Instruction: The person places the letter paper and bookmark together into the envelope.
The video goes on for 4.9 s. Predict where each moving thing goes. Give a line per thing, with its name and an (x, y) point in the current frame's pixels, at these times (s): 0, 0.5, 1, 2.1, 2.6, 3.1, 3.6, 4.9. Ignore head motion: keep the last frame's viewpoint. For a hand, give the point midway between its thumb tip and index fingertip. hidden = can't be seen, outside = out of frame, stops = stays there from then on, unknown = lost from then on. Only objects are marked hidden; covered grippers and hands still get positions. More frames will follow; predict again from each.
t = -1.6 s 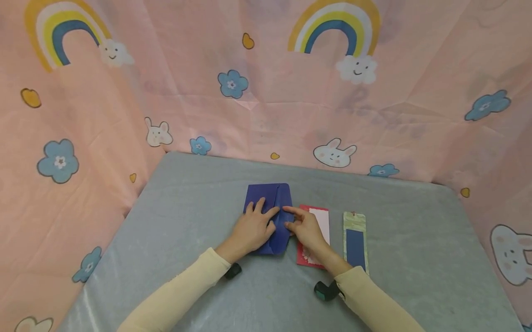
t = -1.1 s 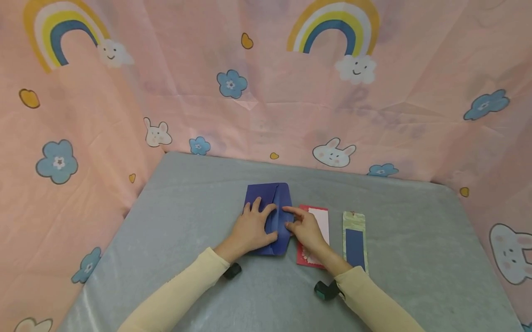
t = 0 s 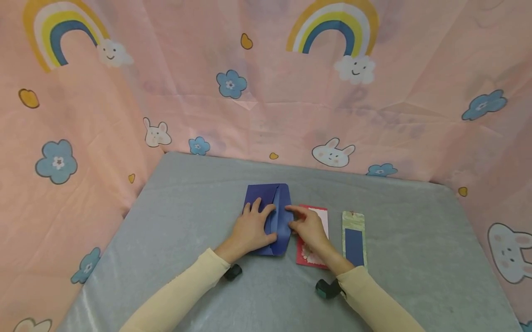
right hand: (295, 215) (300, 211) (310, 210) (331, 221) (326, 225) (325, 224) (325, 223) (326, 213)

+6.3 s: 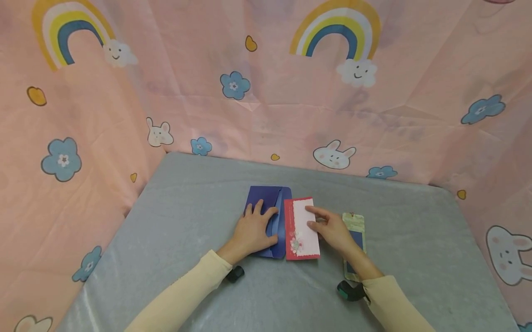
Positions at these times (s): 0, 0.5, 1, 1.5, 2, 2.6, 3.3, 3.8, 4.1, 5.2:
red and white letter paper: (301, 229) (295, 225) (294, 223) (294, 223) (291, 225) (287, 224) stops
right hand: (314, 214) (311, 214) (310, 212) (309, 213) (306, 216) (302, 216) (301, 211) stops

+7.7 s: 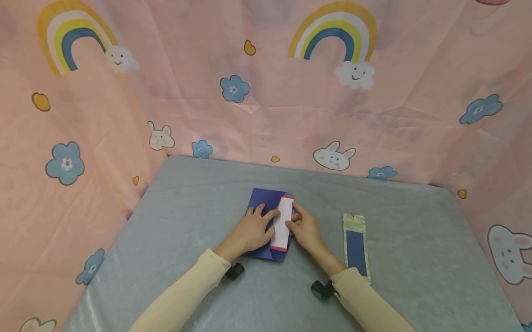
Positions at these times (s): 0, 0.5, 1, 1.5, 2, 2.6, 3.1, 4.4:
right hand: (296, 211) (292, 209) (292, 210) (290, 210) stops

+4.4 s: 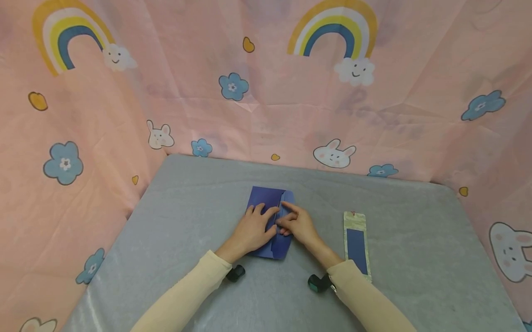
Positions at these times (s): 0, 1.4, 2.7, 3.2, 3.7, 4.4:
right hand: (287, 210) (308, 208) (361, 220) (358, 227) (362, 227) (363, 224)

